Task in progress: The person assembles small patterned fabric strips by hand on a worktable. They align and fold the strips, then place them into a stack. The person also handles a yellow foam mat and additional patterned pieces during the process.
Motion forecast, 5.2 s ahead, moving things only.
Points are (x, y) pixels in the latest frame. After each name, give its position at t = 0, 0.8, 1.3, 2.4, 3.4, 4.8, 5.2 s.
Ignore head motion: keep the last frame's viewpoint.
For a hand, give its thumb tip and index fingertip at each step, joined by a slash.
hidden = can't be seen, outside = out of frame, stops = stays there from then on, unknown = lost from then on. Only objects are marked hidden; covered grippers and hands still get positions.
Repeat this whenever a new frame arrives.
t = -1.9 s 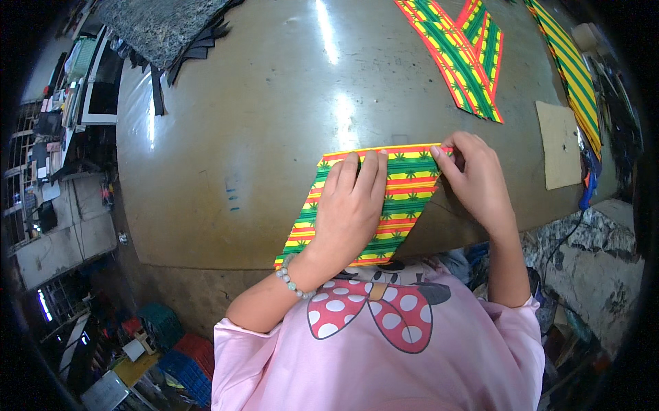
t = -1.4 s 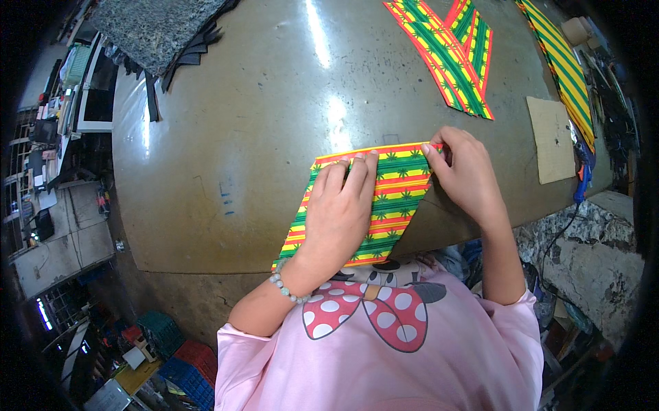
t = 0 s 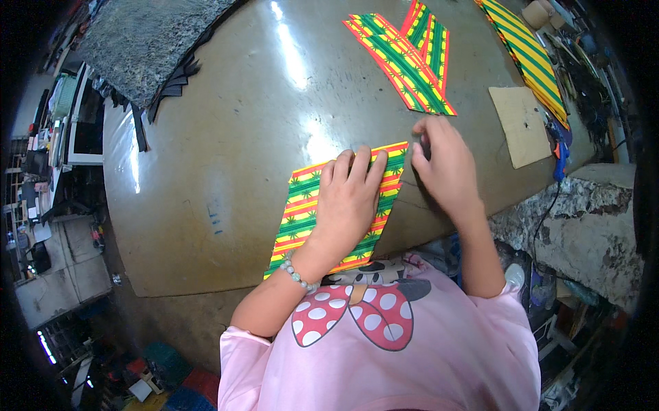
striped leaf-pattern fabric panel: (335, 209) (335, 217) (346, 203) (532, 26) (516, 44) (358, 184) (358, 185)
left hand: (371, 185)/(381, 154) (302, 215)/(284, 198) (310, 252)/(298, 222) (341, 210)/(349, 189) (344, 215)/(356, 195) (261, 202)/(253, 176) (323, 209)/(299, 179)
right hand: (414, 151)/(414, 141) (366, 165)/(366, 149) (349, 123)/(343, 112) (563, 53)/(554, 34) (539, 88)/(536, 79) (449, 148)/(444, 133) (455, 161)/(454, 146)

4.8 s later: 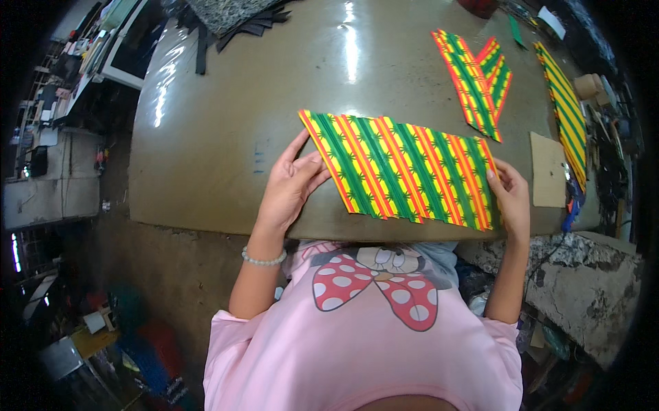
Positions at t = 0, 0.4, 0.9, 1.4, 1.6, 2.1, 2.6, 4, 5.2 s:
striped leaf-pattern fabric panel: (407, 171) (405, 173) (363, 165) (360, 166) (359, 166) (354, 156) (353, 157) (351, 158) (357, 165)
left hand: (317, 155)/(309, 132) (369, 183)/(359, 147) (326, 163)/(317, 137) (379, 180)/(360, 140) (377, 181)/(371, 143) (382, 180)/(378, 143) (383, 181)/(379, 144) (277, 172)/(278, 154) (321, 177)/(275, 150)
right hand: (488, 168)/(486, 156) (488, 182)/(491, 169) (451, 188)/(454, 175) (447, 190)/(451, 176) (440, 192)/(450, 171) (392, 214)/(410, 170) (395, 212)/(412, 170) (398, 210)/(415, 170) (366, 229)/(370, 202)

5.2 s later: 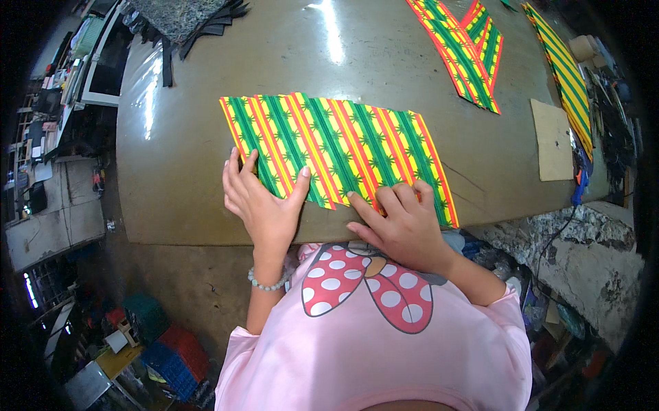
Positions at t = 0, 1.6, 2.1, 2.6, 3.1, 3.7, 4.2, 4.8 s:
striped leaf-pattern fabric panel: (340, 156) (335, 153) (333, 154) (334, 154) (310, 155) (327, 135) stops
left hand: (304, 174)/(250, 153) (283, 172)/(233, 146) (283, 173)/(232, 146) (288, 169)/(269, 143) (284, 167)/(275, 144) (320, 193)/(334, 181) (354, 204)/(360, 191) (363, 203)/(360, 183)
right hand: (358, 225)/(358, 196) (476, 164)/(471, 159) stops

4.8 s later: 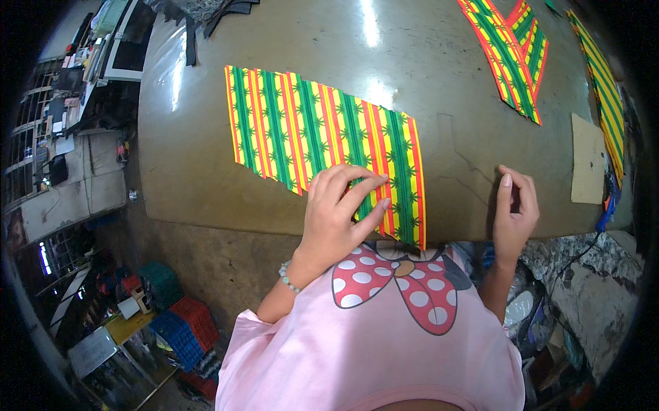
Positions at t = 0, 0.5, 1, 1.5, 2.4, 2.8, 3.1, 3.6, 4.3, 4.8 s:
left hand: (381, 203)/(381, 182) (416, 200)/(415, 174) (416, 199)/(415, 174) (416, 199)/(415, 174) (412, 199)/(413, 177) (416, 201)/(420, 178) (417, 187)/(422, 155) (408, 190)/(423, 141) (354, 137)/(341, 88) (349, 127)/(347, 87)
right hand: (505, 176)/(502, 168) (501, 177)/(499, 171) (498, 176)/(496, 169) (500, 175)/(496, 170) (476, 181)/(478, 175) (476, 181)/(477, 172) (474, 177)/(476, 171) (474, 175)/(473, 176) (592, 113)/(594, 115) unknown

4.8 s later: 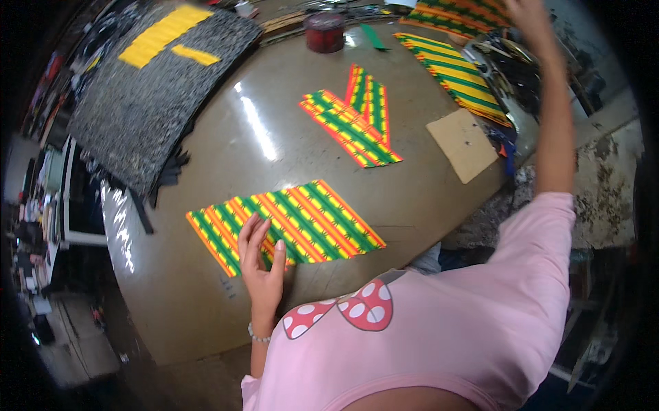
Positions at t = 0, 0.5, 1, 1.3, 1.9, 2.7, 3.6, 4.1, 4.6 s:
striped leaf-pattern fabric panel: (283, 226) (283, 226) (283, 226) (283, 226) (283, 226) (283, 226) (265, 238) (273, 242) (463, 43)
striped leaf-pattern fabric panel: (461, 12) (286, 190) (280, 231) (279, 233) (269, 237) (273, 240) (270, 239) (276, 243) (464, 47)
left hand: (281, 243)/(268, 219) (195, 252)/(200, 214) (221, 242)/(216, 236) (217, 250)/(214, 249) (202, 258)/(201, 258) (211, 259)/(205, 255) (209, 264)/(202, 258) (206, 261)/(198, 253) (201, 257)/(195, 251)

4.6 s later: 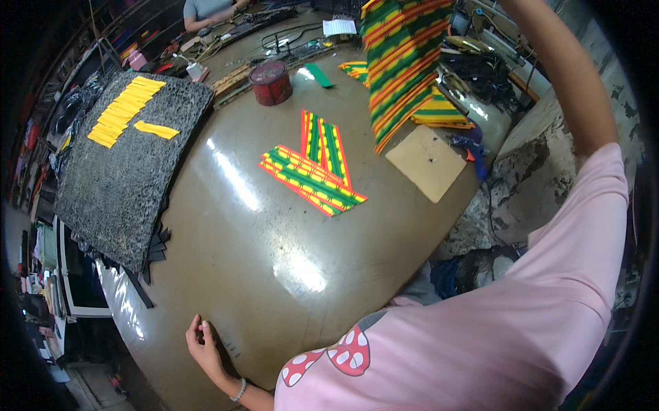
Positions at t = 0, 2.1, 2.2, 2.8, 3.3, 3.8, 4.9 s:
narrow leaf-pattern fabric strip: hidden (241, 248) (211, 250) (245, 239) (260, 241) (268, 254) (258, 249)
narrow leaf-pattern fabric strip: hidden (291, 194) (290, 195) (250, 250) (263, 255) (279, 260) (262, 254)
small bunch of leaf-pattern fabric strips: (312, 182) (312, 182) (312, 182) (293, 201) (290, 193) (267, 222) (259, 233)
left hand: (203, 323)/(196, 317) (226, 231)/(220, 213) (192, 236)/(190, 221) (231, 225)/(238, 218) (235, 226)/(248, 214) (249, 224)/(263, 217) (229, 233)/(251, 226)
right hand: outside (293, 199)/(291, 184) (292, 196)/(294, 184) (281, 195)/(286, 180) (287, 189)/(291, 178) (271, 227)/(271, 219) (262, 233)/(260, 225)

